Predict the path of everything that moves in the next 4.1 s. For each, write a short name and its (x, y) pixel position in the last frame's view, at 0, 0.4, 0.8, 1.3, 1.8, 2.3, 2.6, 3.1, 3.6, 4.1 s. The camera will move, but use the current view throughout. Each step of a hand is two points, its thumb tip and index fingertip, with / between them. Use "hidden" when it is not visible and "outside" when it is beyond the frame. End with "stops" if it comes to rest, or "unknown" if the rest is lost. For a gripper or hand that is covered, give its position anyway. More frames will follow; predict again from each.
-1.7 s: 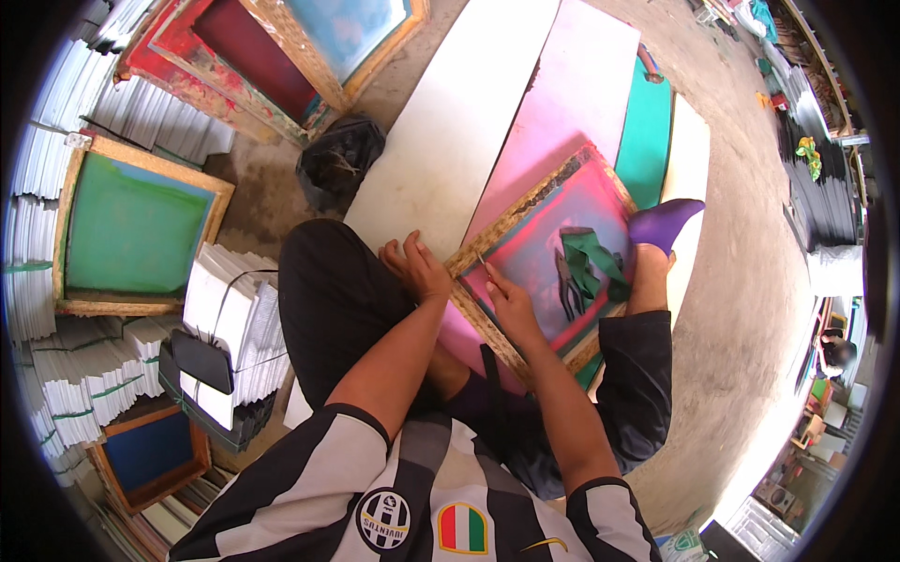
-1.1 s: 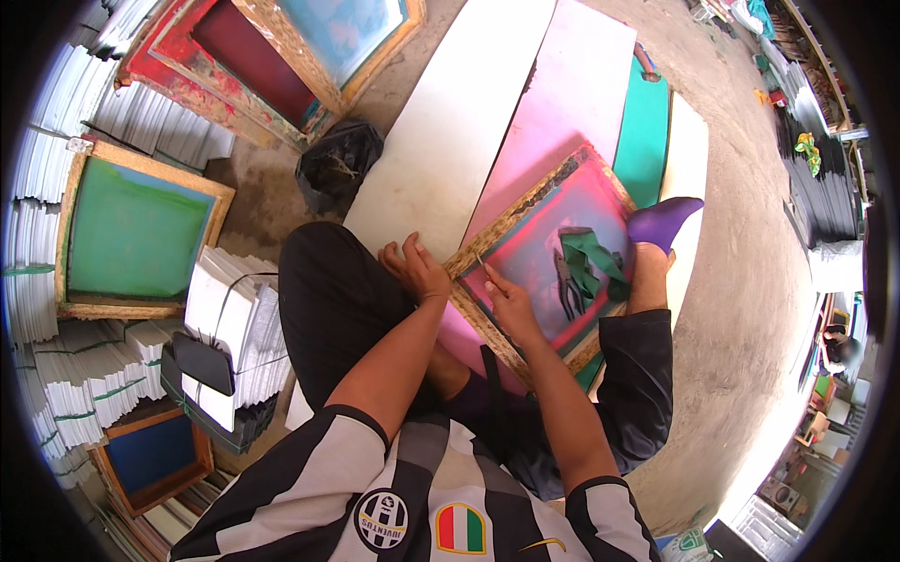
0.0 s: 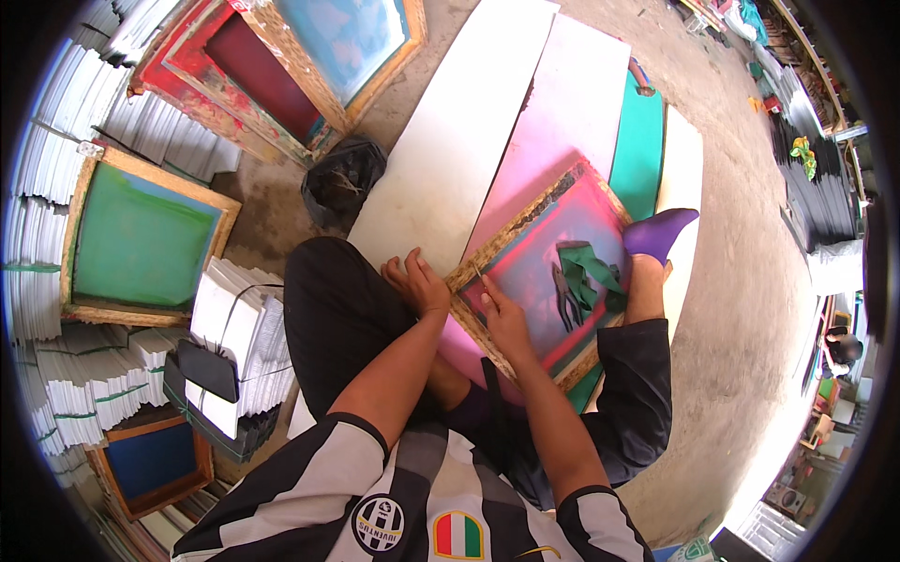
right hand: (484, 295)/(487, 275) (486, 291)/(484, 281) (496, 304)/(494, 282) (491, 307)/(492, 284) (492, 298)/(489, 276) (492, 297)/(490, 275) (493, 296)/(490, 276) (494, 296)/(492, 280) (496, 288)/(488, 280) (502, 303)/(499, 283)

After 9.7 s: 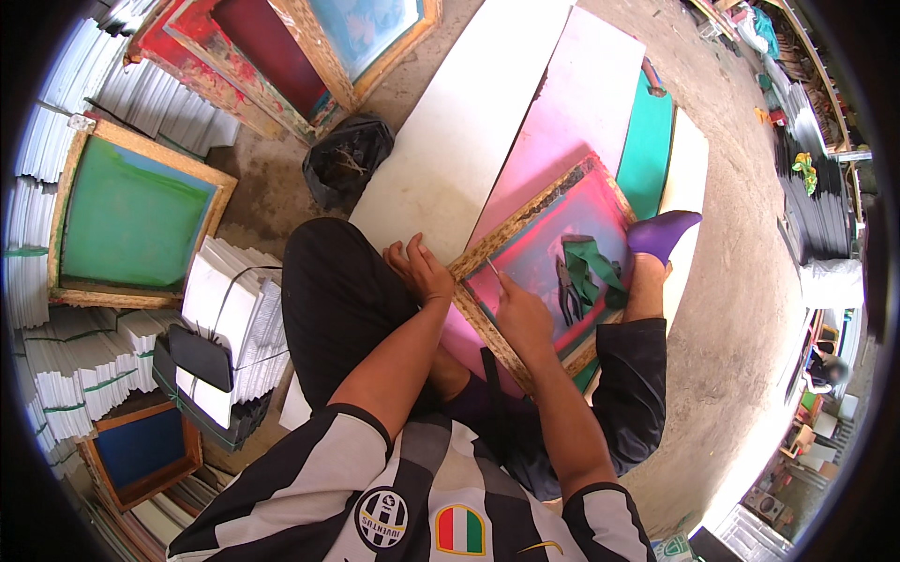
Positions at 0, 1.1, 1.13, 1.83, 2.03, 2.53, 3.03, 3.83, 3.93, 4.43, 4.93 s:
right hand: (506, 294)/(504, 276) (501, 292)/(500, 273) (502, 290)/(500, 271) (501, 298)/(501, 278) (502, 299)/(501, 278) (495, 301)/(496, 277) (496, 304)/(499, 284) (495, 289)/(493, 271) (495, 292)/(490, 278) (494, 294)/(494, 273) (487, 300)/(486, 281)

